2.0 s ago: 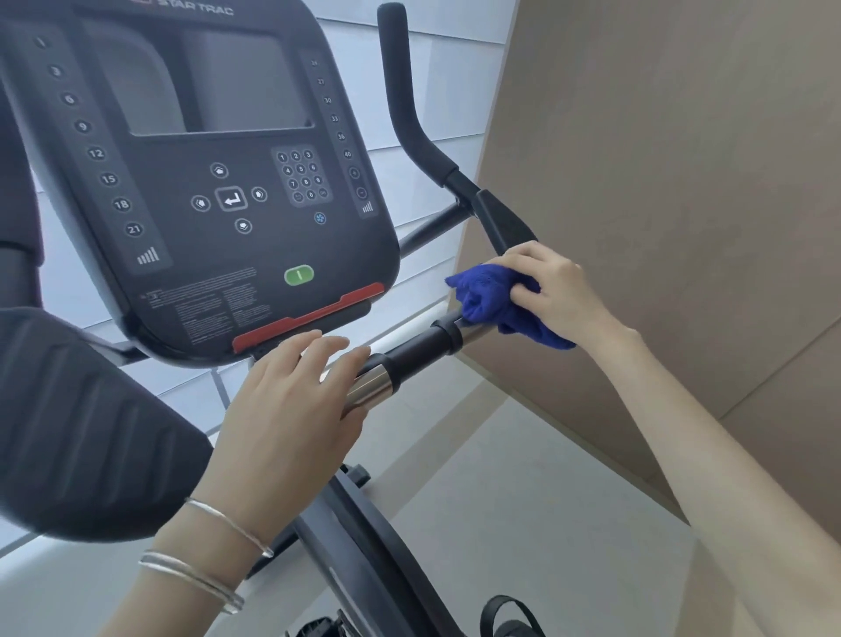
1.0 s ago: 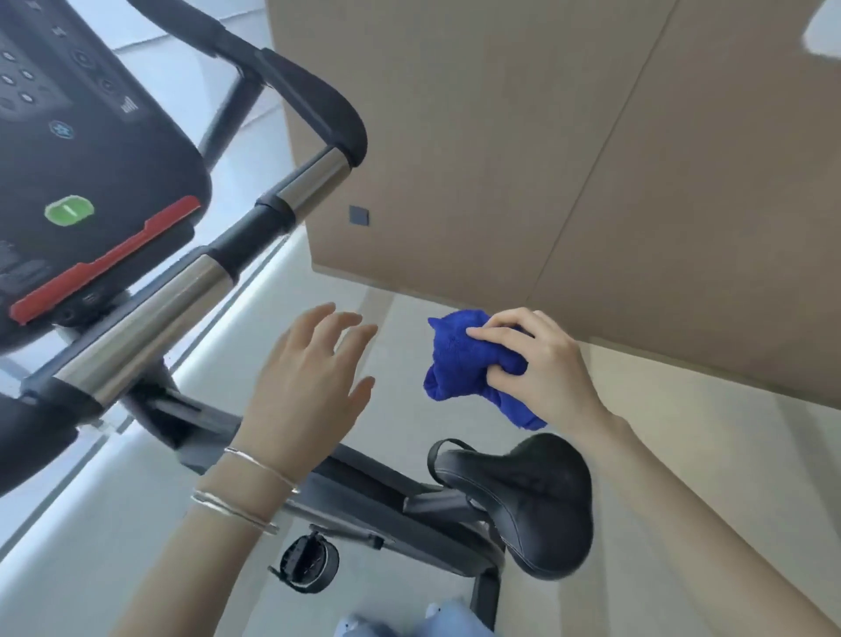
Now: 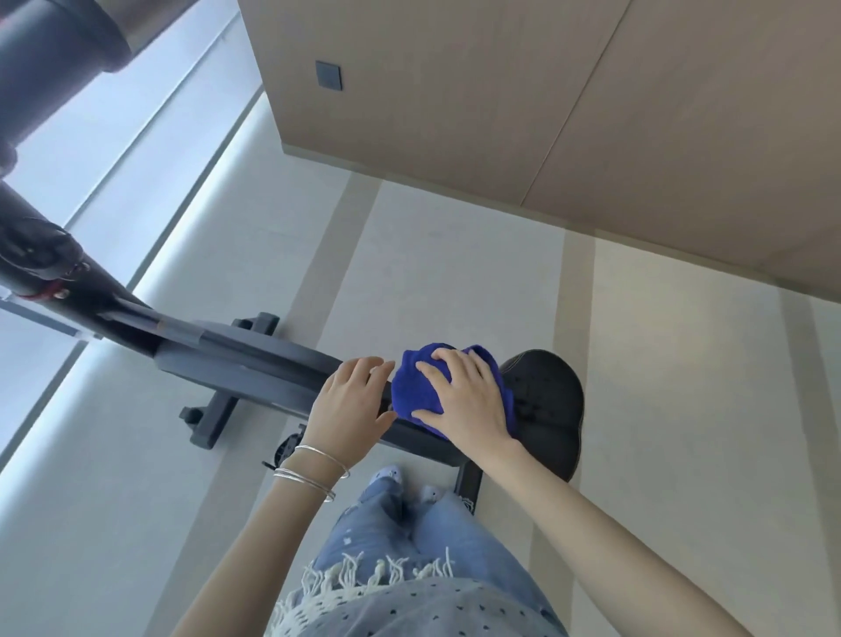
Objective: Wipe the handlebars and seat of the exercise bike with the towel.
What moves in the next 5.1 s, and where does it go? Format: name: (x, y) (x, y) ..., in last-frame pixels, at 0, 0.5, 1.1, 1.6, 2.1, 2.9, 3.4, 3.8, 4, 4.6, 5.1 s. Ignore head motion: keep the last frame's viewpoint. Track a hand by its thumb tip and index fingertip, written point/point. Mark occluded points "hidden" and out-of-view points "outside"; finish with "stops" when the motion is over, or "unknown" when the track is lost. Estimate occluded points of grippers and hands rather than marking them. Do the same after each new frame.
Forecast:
blue towel: (434, 387) (432, 384) (506, 399) (514, 381) (518, 362) (537, 387) (538, 407) (551, 385) (546, 421) (506, 428) (584, 501)
left hand: (396, 405)/(392, 357) (399, 404)/(398, 361) (436, 403)/(448, 362) (453, 410)/(453, 364) (451, 422)/(445, 368) (464, 415)/(466, 359) (461, 416)/(463, 359) (461, 419)/(465, 363) (461, 421)/(467, 356) (443, 416)/(446, 361) (445, 407)/(443, 367)
right hand: (420, 418)/(429, 369) (417, 394)/(425, 360) (492, 418)/(508, 395) (499, 389)/(518, 368) (515, 353)/(529, 342) (537, 392)/(551, 381) (512, 412)/(547, 407) (540, 378)/(569, 372) (528, 427)/(555, 425) (487, 453)/(502, 432) (569, 496)/(597, 483)

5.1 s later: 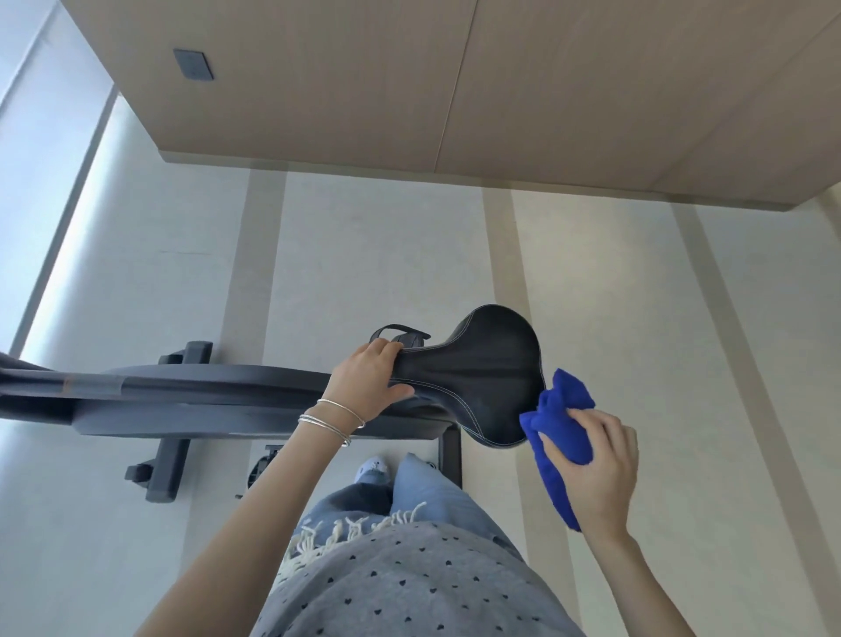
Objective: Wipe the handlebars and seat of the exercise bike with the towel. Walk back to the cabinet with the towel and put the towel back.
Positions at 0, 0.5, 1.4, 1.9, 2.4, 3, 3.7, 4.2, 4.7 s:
blue towel: (559, 433) (528, 375) (412, 352) (468, 376) (524, 350) (530, 408) (607, 515) (653, 621) outside
left hand: (410, 384)/(399, 346) (412, 384)/(403, 348) (362, 379)/(354, 355) (383, 371)/(392, 340) (430, 392)/(432, 340) (429, 391)/(436, 345) (414, 506)/(431, 457) (553, 535)/(579, 492) outside/(711, 624)
right hand: (545, 433)/(566, 414) (512, 373)/(531, 358) (379, 347)/(392, 336) (463, 404)/(454, 384) (514, 333)/(527, 319) (522, 415)/(533, 395) (591, 507)/(584, 483) (642, 605)/(663, 578) outside

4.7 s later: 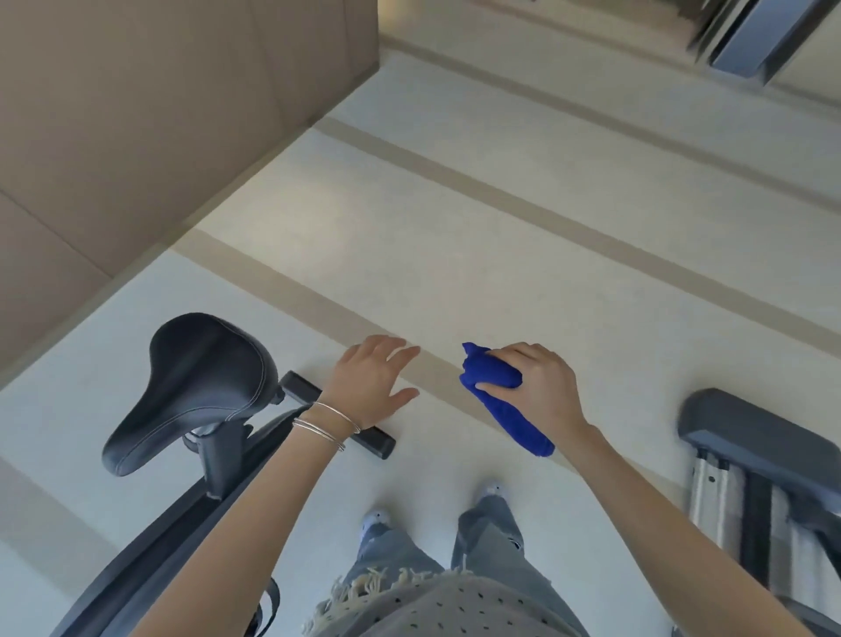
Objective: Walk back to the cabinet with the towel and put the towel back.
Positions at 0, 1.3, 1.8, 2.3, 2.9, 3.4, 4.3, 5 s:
blue towel: (499, 391) (709, 303) (720, 195) (743, 185) (808, 174) (818, 135) outside outside
left hand: (416, 385)/(416, 341) (638, 279)/(645, 252) (659, 203)/(670, 185) (700, 180)/(706, 167) (767, 162)/(773, 147) (754, 141)/(770, 122) (806, 117)/(811, 104) (840, 93)/outside
right hand: (481, 382)/(488, 360) (700, 292)/(707, 282) (727, 208)/(738, 184) (757, 192)/(767, 176) (816, 178)/(823, 161) (823, 139)/(830, 127) outside outside

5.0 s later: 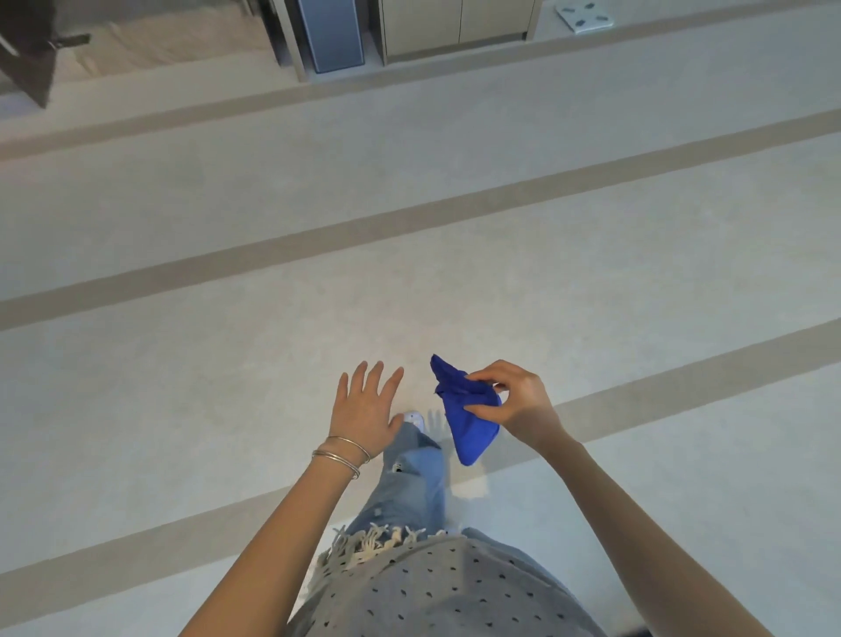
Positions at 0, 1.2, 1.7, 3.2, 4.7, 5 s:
blue towel: (467, 407) (517, 113) (506, 85) outside outside outside
left hand: (402, 407)/(397, 362) (470, 134)/(468, 106) (470, 94)/(470, 67) outside outside outside
right hand: (470, 406)/(468, 382) (520, 113)/(516, 101) (510, 84)/(505, 72) outside outside outside

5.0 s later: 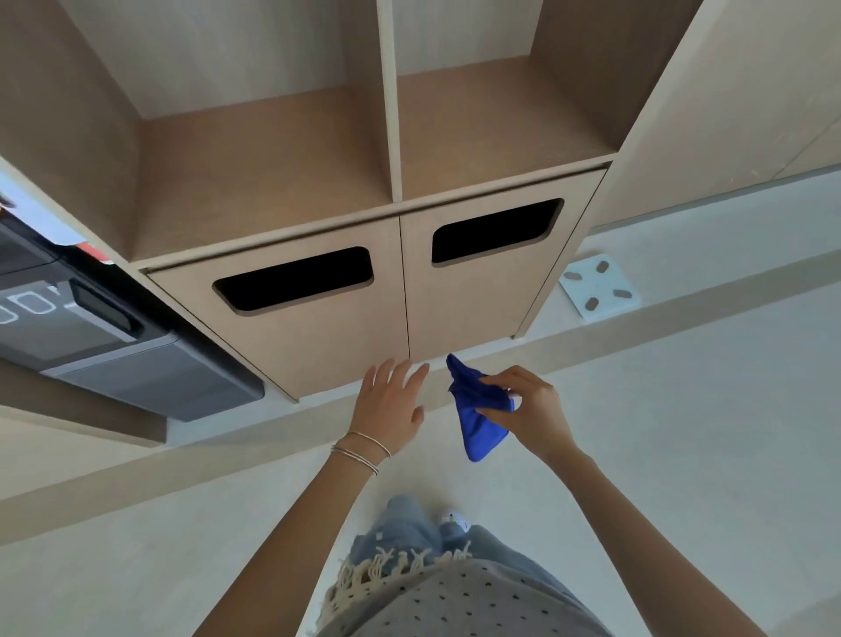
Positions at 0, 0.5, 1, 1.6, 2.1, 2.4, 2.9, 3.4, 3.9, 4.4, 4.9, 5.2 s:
blue towel: (480, 406) (426, 315) (364, 248) (335, 186) (233, 160) (272, 172) (283, 174) (290, 181) (288, 185) (295, 189) (302, 182) (308, 178)
left hand: (419, 399)/(423, 358) (381, 319)/(382, 281) (330, 275)/(326, 238) (312, 218)/(298, 187) (223, 201)/(205, 170) (222, 192)/(215, 166) (270, 208)/(265, 179) (285, 209)/(280, 187) (258, 162)/(256, 160) (280, 192)/(286, 170) (291, 205)/(288, 171) (305, 203)/(297, 171)
right hand: (484, 409)/(483, 387) (431, 312)/(431, 295) (369, 244)/(365, 224) (336, 174)/(328, 154) (240, 140)/(233, 124) (310, 177)/(309, 157) (318, 194)/(305, 192) (325, 182)/(301, 169) (314, 159)/(306, 158) (313, 170)/(311, 159) (315, 193)/(317, 169) (317, 202)/(318, 178)

